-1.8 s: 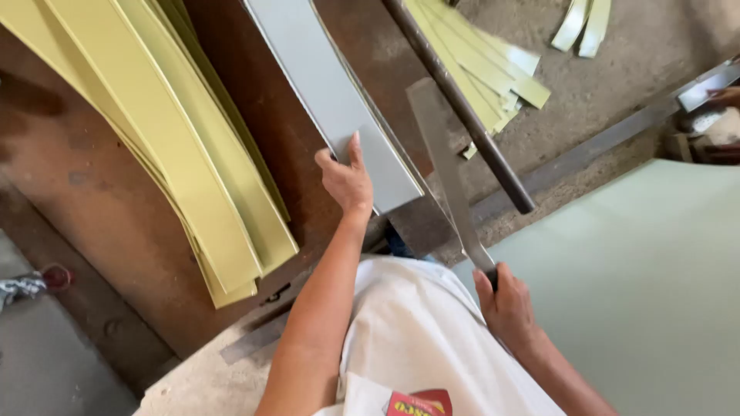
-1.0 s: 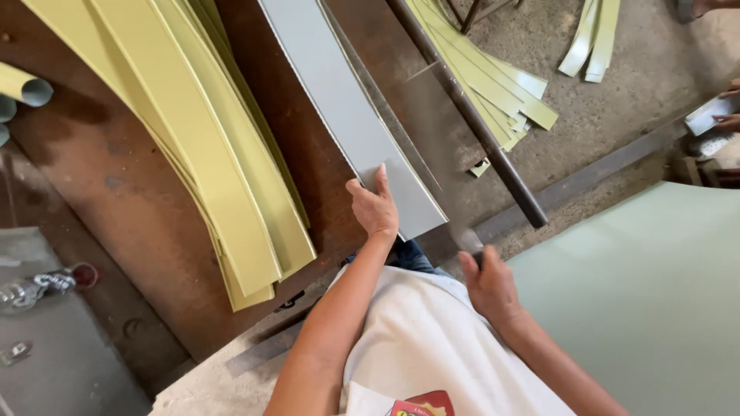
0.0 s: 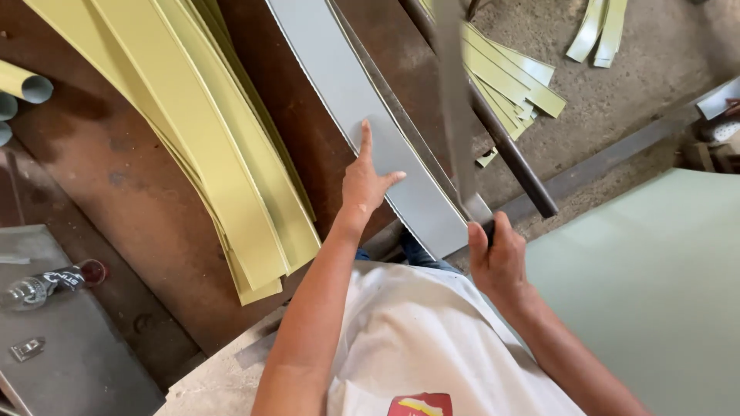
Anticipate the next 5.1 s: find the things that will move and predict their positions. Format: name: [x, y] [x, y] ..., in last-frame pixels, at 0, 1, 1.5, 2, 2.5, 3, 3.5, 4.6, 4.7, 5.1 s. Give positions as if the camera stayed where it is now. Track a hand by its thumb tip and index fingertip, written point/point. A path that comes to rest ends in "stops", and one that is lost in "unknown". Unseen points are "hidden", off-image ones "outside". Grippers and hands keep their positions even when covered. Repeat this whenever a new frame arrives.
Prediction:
curved gray sheet-metal strip: [341, 87] [359, 109] [366, 121] [373, 125] [373, 130] [374, 134] [406, 193] [402, 184] [399, 189] [402, 182]
flat steel beater with black handle: [459, 127] [478, 123] [470, 118] [439, 167] [492, 125] [429, 159] [440, 160] [438, 126] [414, 156] [421, 148]
left hand: [403, 178]/[361, 122] [388, 157]/[345, 93] [391, 160]/[349, 96] [399, 167]/[356, 107] [392, 159]/[345, 94] [391, 163]/[346, 98] [413, 203]/[368, 142] [379, 157]/[335, 90] [381, 159]/[335, 92] [378, 140]/[329, 73]
right hand: [469, 225]/[488, 235] [481, 216]/[499, 235] [462, 213]/[479, 225] [460, 229]/[481, 241] [471, 216]/[485, 228] [455, 218]/[476, 232] [455, 233]/[474, 248] [458, 215]/[478, 228] [446, 222]/[466, 234] [449, 221]/[467, 228]

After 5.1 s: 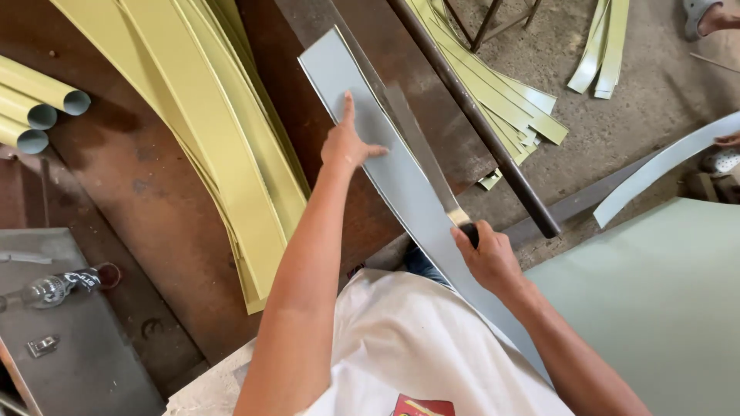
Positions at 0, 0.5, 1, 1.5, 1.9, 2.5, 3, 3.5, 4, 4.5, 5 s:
curved gray sheet-metal strip: [409, 194] [408, 200] [415, 210] [415, 204] [447, 245] [367, 61] [299, 33] [335, 42] [329, 32] [338, 31] [343, 27]
flat steel beater with black handle: [428, 162] [411, 112] [375, 101] [394, 97] [474, 181] [425, 71] [425, 165] [450, 188] [481, 194] [471, 212] [484, 181]
left hand: [386, 154]/[341, 91] [390, 165]/[344, 101] [389, 166]/[346, 104] [385, 171]/[340, 110] [387, 188]/[364, 126] [329, 169]/[317, 194] [362, 106]/[345, 128] [408, 136]/[399, 109] [432, 186]/[405, 119] [432, 186]/[407, 122] [440, 188]/[409, 120]
right hand: [455, 232]/[472, 240] [429, 184]/[450, 196] [404, 164]/[425, 177] [420, 157]/[442, 170] [490, 240]/[511, 255] [447, 148]/[463, 164] [466, 229]/[488, 237] [490, 242]/[495, 253] [515, 254]/[516, 280] [508, 265]/[514, 293] [503, 256]/[501, 285]

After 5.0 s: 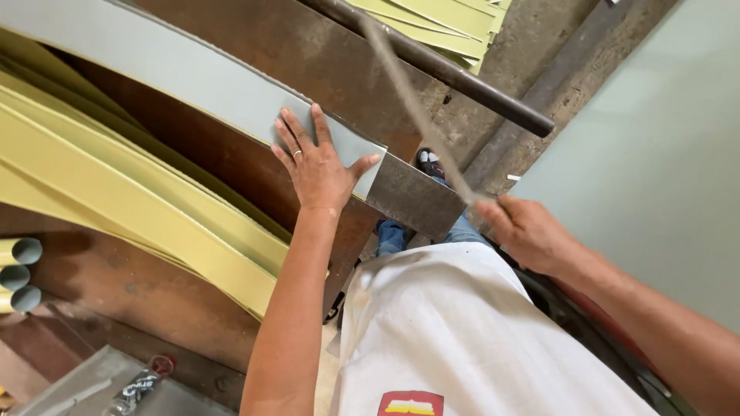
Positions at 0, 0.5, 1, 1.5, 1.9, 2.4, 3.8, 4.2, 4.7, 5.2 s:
curved gray sheet-metal strip: [162, 64] [180, 69] [175, 62] [165, 65] [214, 85] [211, 77] [233, 94] [230, 93] [330, 140] [316, 152]
flat steel beater with black handle: [425, 127] [413, 167] [401, 139] [396, 132] [430, 82] [408, 85] [377, 122] [378, 113] [471, 123] [469, 157]
left hand: [382, 161]/[310, 105] [380, 169]/[315, 105] [378, 173]/[316, 108] [381, 171]/[299, 116] [376, 162]/[290, 106] [373, 155]/[289, 101] [367, 151]/[279, 104] [367, 153]/[278, 104] [447, 192]/[370, 145] [430, 206]/[344, 148]
right hand: [478, 208]/[492, 232] [467, 235]/[471, 240] [453, 224]/[458, 239] [442, 202]/[461, 222] [483, 148]/[501, 180] [451, 109]/[463, 145] [448, 132]/[467, 151] [448, 127]/[470, 153] [485, 204]/[524, 208] [479, 237]/[514, 242]

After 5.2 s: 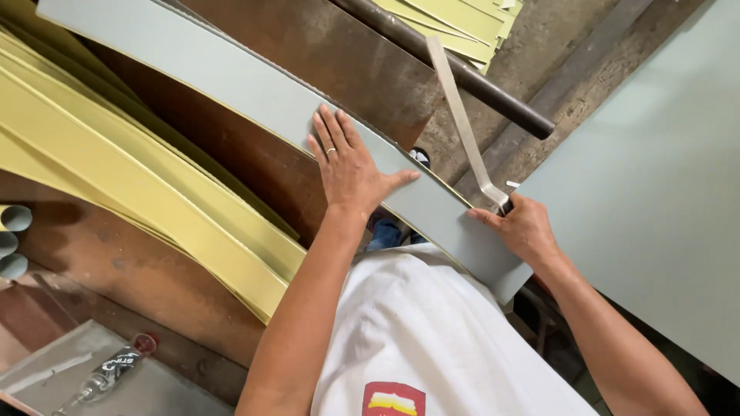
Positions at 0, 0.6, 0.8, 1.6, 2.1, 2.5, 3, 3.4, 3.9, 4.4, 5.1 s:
curved gray sheet-metal strip: [306, 118] [307, 129] [300, 122] [308, 127] [308, 117] [304, 116] [310, 119] [314, 119] [360, 188] [388, 187] [388, 176]
flat steel beater with black handle: [465, 133] [459, 186] [462, 182] [462, 176] [496, 132] [510, 77] [434, 128] [429, 127] [504, 197] [531, 196] [432, 181]
left hand: [419, 179]/[334, 114] [411, 192]/[348, 122] [417, 191]/[345, 123] [417, 193]/[343, 124] [413, 188]/[331, 123] [414, 180]/[332, 115] [413, 184]/[332, 119] [416, 190]/[338, 122] [390, 194]/[305, 131] [420, 209]/[350, 135] [418, 201]/[340, 134]
right hand: [469, 215]/[505, 222] [510, 255]/[536, 280] [504, 255]/[530, 279] [517, 244]/[523, 258] [538, 164]/[545, 203] [533, 152]/[530, 190] [504, 167]/[509, 191] [468, 186]/[494, 206] [510, 278]/[546, 293] [546, 270]/[573, 292] [492, 221]/[519, 241]

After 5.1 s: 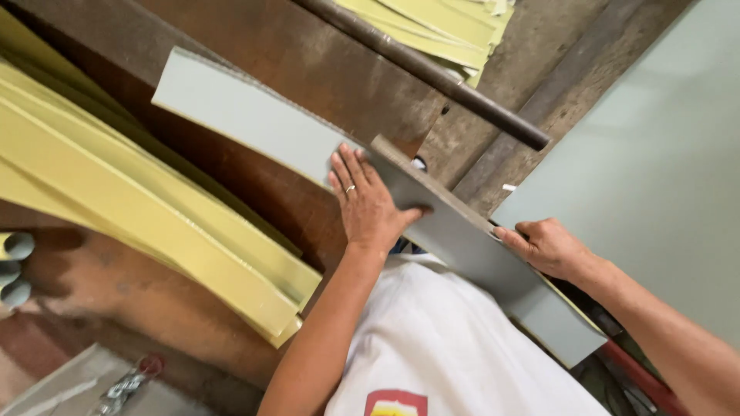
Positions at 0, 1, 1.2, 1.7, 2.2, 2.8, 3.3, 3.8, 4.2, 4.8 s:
curved gray sheet-metal strip: [399, 191] [413, 198] [418, 198] [416, 195] [422, 200] [411, 195] [429, 203] [486, 259] [477, 258] [471, 246]
flat steel beater with black handle: [439, 194] [494, 103] [452, 127] [461, 94] [397, 136] [419, 57] [452, 119] [517, 181] [443, 139] [473, 87]
left hand: [429, 214]/[352, 152] [419, 194]/[332, 134] [419, 193]/[336, 135] [420, 189]/[336, 133] [413, 191]/[336, 130] [372, 155]/[286, 97] [390, 167]/[307, 105] [396, 183]/[319, 118] stops
right hand: [500, 233]/[528, 251] [518, 161]/[528, 188] [501, 166]/[521, 192] [489, 141]/[504, 165] [465, 157]/[488, 176] [462, 99]/[485, 136] [468, 201]/[504, 204] [521, 253]/[554, 268] [504, 185]/[506, 199] [494, 161]/[512, 192]

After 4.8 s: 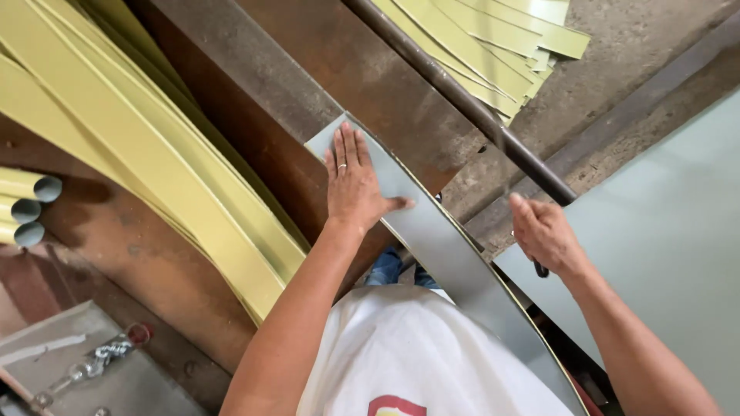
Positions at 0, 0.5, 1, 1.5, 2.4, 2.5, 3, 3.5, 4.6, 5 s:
curved gray sheet-metal strip: [472, 283] [474, 284] [469, 279] [470, 279] [475, 289] [453, 241] [244, 87] [271, 111] [226, 75] [231, 74]
flat steel beater with black handle: [499, 133] [427, 179] [425, 141] [446, 97] [522, 213] [524, 175] [326, 89] [361, 186] [416, 154] [451, 173]
left hand: [414, 209]/[350, 132] [416, 206]/[356, 129] [415, 208]/[347, 134] [415, 206]/[347, 133] [418, 206]/[356, 143] [421, 230]/[387, 204] [307, 140]/[309, 142] [323, 174]/[331, 187] [323, 153]/[321, 171] [324, 150]/[322, 166]
right hand: [506, 206]/[516, 238] [474, 219]/[490, 233] [475, 206]/[503, 223] [467, 171]/[492, 194] [512, 289]/[546, 303] [512, 264]/[543, 276] [387, 183]/[400, 174] [421, 247]/[428, 226] [457, 262]/[479, 271] [479, 264]/[493, 278]

